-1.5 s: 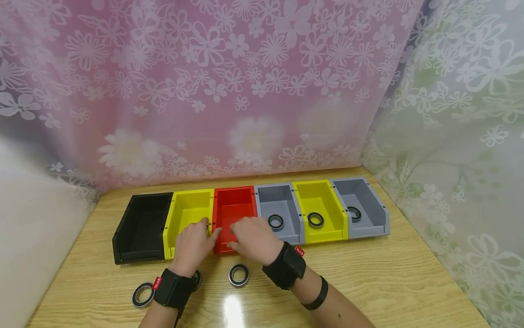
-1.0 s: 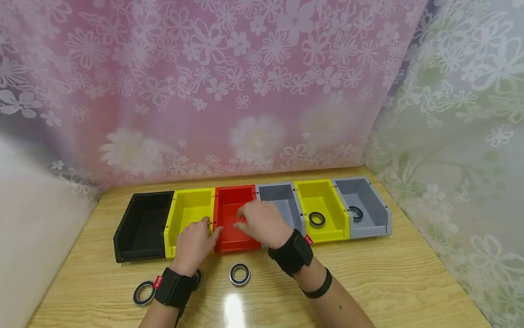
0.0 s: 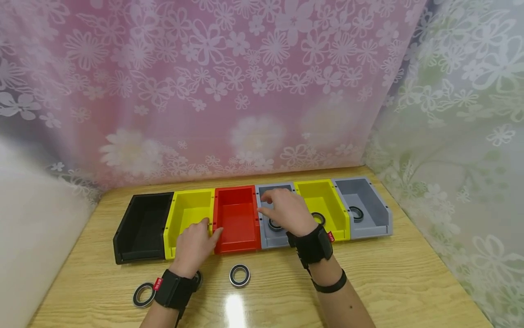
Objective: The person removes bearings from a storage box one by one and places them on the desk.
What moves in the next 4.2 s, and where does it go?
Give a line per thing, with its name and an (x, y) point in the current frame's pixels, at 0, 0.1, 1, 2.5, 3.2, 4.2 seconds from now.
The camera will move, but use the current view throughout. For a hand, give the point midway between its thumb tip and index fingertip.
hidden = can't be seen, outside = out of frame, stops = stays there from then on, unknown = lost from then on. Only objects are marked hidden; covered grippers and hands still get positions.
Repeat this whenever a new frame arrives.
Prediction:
left hand: (220, 230) (220, 230) (225, 215) (266, 229) stops
right hand: (263, 207) (265, 206) (269, 204) (270, 203) (270, 209) (277, 221)

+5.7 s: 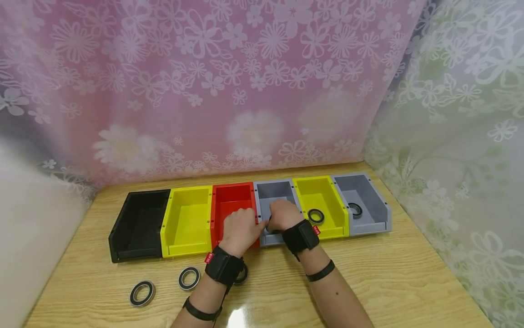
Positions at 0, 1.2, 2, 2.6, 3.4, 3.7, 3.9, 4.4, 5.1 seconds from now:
black and silver ring bearing: (273, 219) (276, 211) (273, 207) (272, 211) (271, 221) (279, 233) (290, 240) (284, 250) (279, 260)
right hand: (276, 224) (277, 215) (277, 209) (274, 214) (273, 224) (281, 236) (291, 242) (286, 252) (281, 262)

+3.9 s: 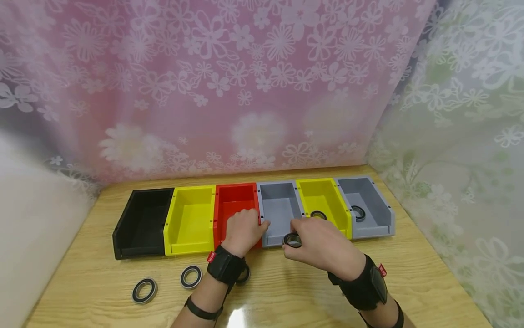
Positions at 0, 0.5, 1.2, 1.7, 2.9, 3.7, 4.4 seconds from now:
black and silver ring bearing: (293, 241) (286, 251) (281, 261) (282, 264) (282, 270) stops
right hand: (294, 243) (288, 254) (283, 264) (283, 266) (280, 267) (281, 268) (281, 262)

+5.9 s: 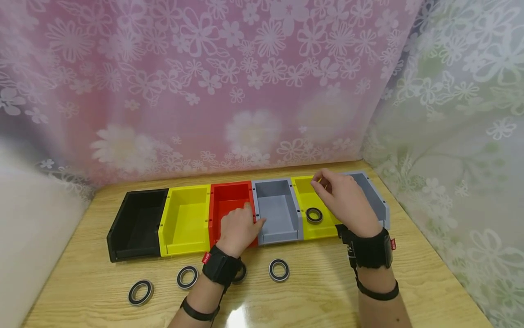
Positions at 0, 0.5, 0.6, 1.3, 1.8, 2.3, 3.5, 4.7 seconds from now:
left hand: (262, 219) (289, 215) (293, 215) (307, 219) stops
right hand: (315, 184) (323, 182) (323, 182) (318, 184) (314, 191) (313, 199) (312, 210) (312, 218)

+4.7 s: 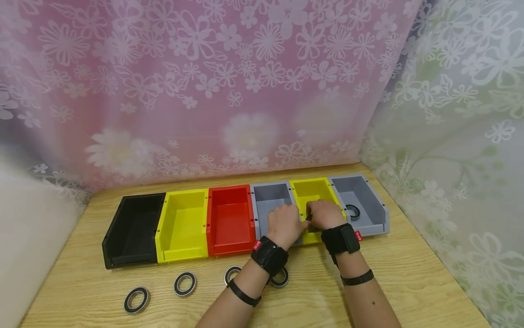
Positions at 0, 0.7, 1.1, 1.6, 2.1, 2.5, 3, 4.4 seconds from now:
black and silver ring bearing: (313, 213) (313, 215) (313, 210) (313, 205) (312, 204) (312, 201) (312, 202) (324, 257)
right hand: (311, 222) (315, 219) (314, 213) (311, 206) (310, 206) (311, 201) (310, 203) (327, 260)

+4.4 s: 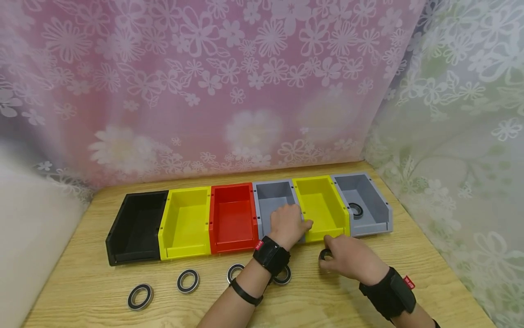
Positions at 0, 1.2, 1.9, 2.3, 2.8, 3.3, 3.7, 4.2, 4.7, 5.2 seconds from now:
black and silver ring bearing: (327, 256) (325, 263) (325, 269) stops
left hand: (309, 224) (309, 224) (308, 224) (308, 224) (308, 224) (310, 216) (339, 209) (353, 216) stops
right hand: (330, 259) (327, 264) (321, 253) (322, 207) (338, 183) (360, 176) (357, 179) (354, 181) (352, 183) (348, 186)

